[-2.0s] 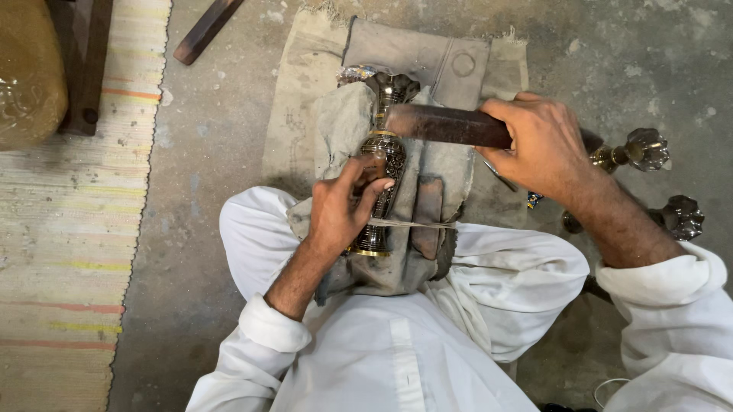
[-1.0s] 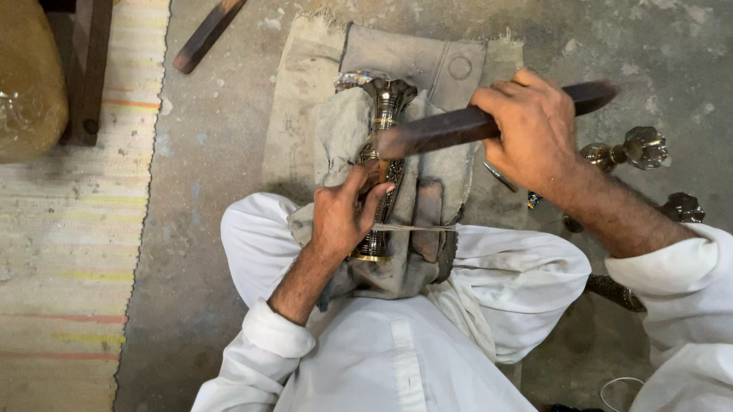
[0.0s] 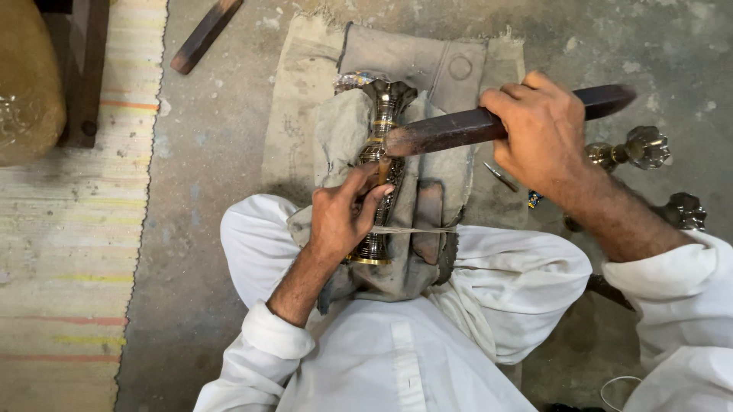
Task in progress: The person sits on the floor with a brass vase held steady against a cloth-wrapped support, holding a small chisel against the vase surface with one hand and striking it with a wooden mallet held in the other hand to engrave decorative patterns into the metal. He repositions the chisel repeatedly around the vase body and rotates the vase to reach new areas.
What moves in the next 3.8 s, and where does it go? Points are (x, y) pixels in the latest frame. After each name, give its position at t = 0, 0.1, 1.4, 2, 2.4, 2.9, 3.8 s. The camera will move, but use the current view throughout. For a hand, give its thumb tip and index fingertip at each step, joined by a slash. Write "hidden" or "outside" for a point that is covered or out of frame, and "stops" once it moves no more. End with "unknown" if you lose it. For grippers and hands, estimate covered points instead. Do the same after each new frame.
long dark wooden mallet stick: (511, 121) (502, 114) (500, 118) (505, 118) (519, 119) (539, 117) (519, 111)
small wooden-handled chisel: (381, 169) (352, 181) (382, 166) (386, 165) (386, 167) (370, 170) (377, 169)
left hand: (386, 187)/(374, 163) (373, 178)/(361, 157) (392, 181)/(376, 160) stops
right hand: (502, 123)/(491, 109) (498, 128)/(501, 113) (498, 124)/(491, 109) (502, 123)/(497, 111) (509, 121)/(496, 106) (517, 144)/(508, 119) (501, 113)/(488, 100)

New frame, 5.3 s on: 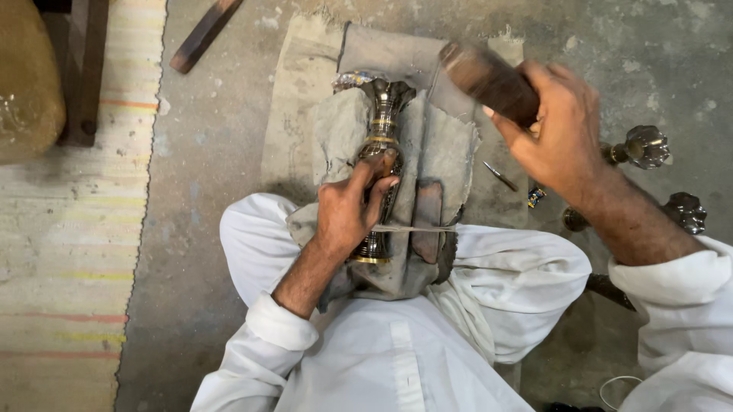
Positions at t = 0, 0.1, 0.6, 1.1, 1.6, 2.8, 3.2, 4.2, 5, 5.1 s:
long dark wooden mallet stick: (515, 98) (519, 116) (510, 116) (516, 117) (512, 122) (472, 229) (467, 219) (513, 132) (512, 114) (516, 111)
small wooden-handled chisel: (386, 164) (384, 167) (386, 162) (374, 165) (389, 166) (369, 144) (346, 142) (374, 160) (363, 172) (362, 174)
left hand: (392, 180)/(380, 157) (392, 180)/(379, 157) (392, 178)/(381, 153) (390, 180)/(378, 155) (390, 182)/(383, 160) (377, 164)/(369, 134) (365, 159)/(349, 138) (390, 171)/(371, 156) (384, 168)/(362, 161) (384, 169)/(363, 163)
right hand: (497, 121)/(512, 95) (509, 117)/(494, 102) (508, 129)/(500, 105) (512, 127)/(509, 106) (511, 128)/(510, 116) (461, 225)/(449, 218) (454, 221)/(446, 206) (490, 139)/(477, 104) (498, 131)/(469, 102) (483, 120)/(459, 100)

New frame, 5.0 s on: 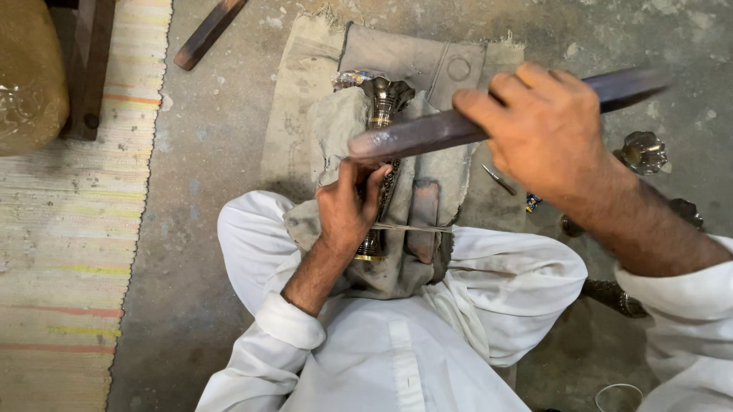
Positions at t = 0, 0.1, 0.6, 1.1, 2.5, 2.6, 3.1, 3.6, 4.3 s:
long dark wooden mallet stick: (510, 116) (513, 112) (494, 100) (533, 106) (527, 115) (529, 114) (538, 116) (511, 120) (525, 125)
small wooden-handled chisel: (362, 172) (360, 173) (366, 164) (365, 172) (373, 168) (367, 173) (373, 170) (379, 165) (383, 167)
left hand: (383, 168)/(361, 161) (383, 169)/(362, 163) (380, 170)/(363, 153) (381, 171)/(364, 160) (385, 173)/(371, 160) (386, 172)/(368, 160) (390, 175)/(371, 161) (391, 175)/(374, 164) (394, 176)/(377, 167)
right hand: (496, 133)/(467, 103) (481, 121)/(457, 100) (488, 112)/(468, 73) (502, 116)/(477, 98) (507, 117)/(494, 104) (514, 133)/(493, 109) (514, 126)/(491, 106) (507, 127)/(494, 97) (512, 125)/(502, 103)

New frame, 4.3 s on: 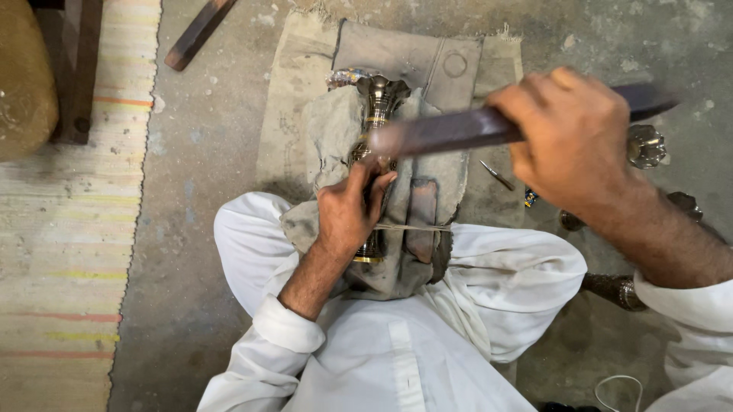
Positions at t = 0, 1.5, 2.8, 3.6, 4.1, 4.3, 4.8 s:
long dark wooden mallet stick: (522, 121) (537, 112) (532, 120) (531, 150) (403, 258) (383, 273) (431, 214)
small wooden-handled chisel: (379, 166) (386, 166) (387, 164) (386, 165) (343, 194) (338, 189) (354, 154)
left hand: (390, 175)/(373, 167) (392, 177)/(380, 157) (386, 177)/(381, 152) (380, 178)/(378, 151) (363, 203)/(348, 187) (358, 198)/(342, 182) (369, 163)/(351, 135)
right hand: (509, 122)/(499, 100) (523, 120)/(535, 100) (523, 134)/(529, 112) (519, 165)/(511, 138) (393, 275)/(402, 245) (377, 280)/(388, 257) (416, 244)/(423, 228)

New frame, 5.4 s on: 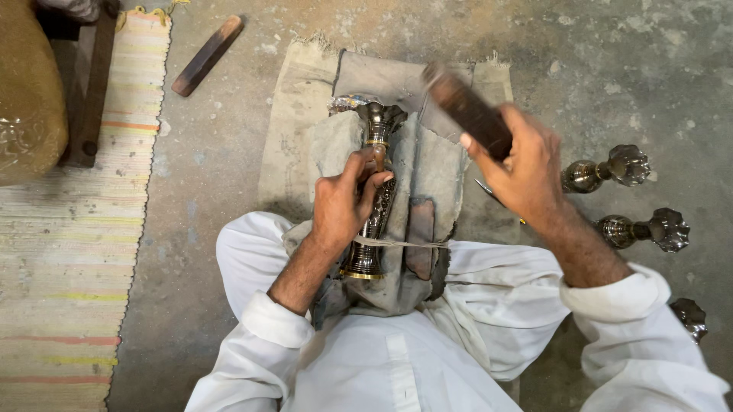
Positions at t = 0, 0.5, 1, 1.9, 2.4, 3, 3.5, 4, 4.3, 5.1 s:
long dark wooden mallet stick: (487, 128) (503, 123) (500, 114) (507, 120) (513, 120) (530, 136) (386, 293) (412, 244) (474, 162) (508, 102)
small wooden-handled chisel: (377, 161) (374, 167) (383, 159) (384, 160) (383, 159) (365, 168) (345, 213) (351, 173) (362, 162) (363, 167)
left hand: (387, 174)/(372, 148) (388, 172)/(372, 153) (392, 174)/(379, 147) (390, 175)/(380, 145) (389, 175)/(380, 146) (379, 177)/(365, 160) (363, 221)/(348, 208) (361, 178)/(344, 157) (381, 167)/(362, 146) (379, 169)/(359, 157)
right hand: (468, 146)/(483, 130) (494, 130)/(485, 114) (491, 123)/(492, 105) (491, 128)/(496, 108) (506, 127)/(505, 113) (511, 146)/(502, 131) (375, 299)/(388, 282) (408, 265)/(413, 244) (463, 189)/(471, 170) (485, 110)/(471, 91)

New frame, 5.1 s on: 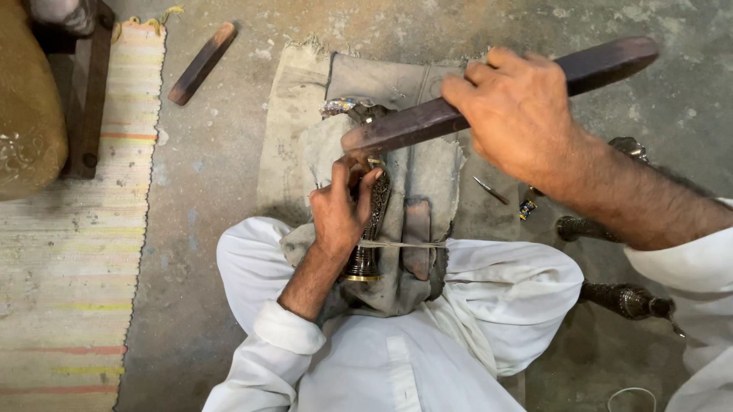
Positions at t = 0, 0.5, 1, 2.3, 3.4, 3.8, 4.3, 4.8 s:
long dark wooden mallet stick: (500, 98) (484, 97) (482, 93) (504, 110) (504, 121) (502, 125) (491, 111) (514, 126)
small wooden-handled chisel: (359, 169) (362, 166) (366, 164) (375, 167) (380, 164) (367, 165) (378, 162) (362, 166)
left hand: (375, 170)/(354, 159) (377, 170)/(358, 157) (379, 174)/(360, 151) (383, 175)/(369, 151) (382, 177)/(375, 146) (381, 173)/(367, 149) (387, 176)/(374, 156) (376, 170)/(364, 154)
right hand: (478, 108)/(463, 89) (473, 110)/(463, 88) (475, 108)/(470, 86) (494, 125)/(482, 103) (496, 135)/(487, 113) (496, 139)/(489, 118) (492, 124)/(493, 111) (501, 138)/(492, 118)

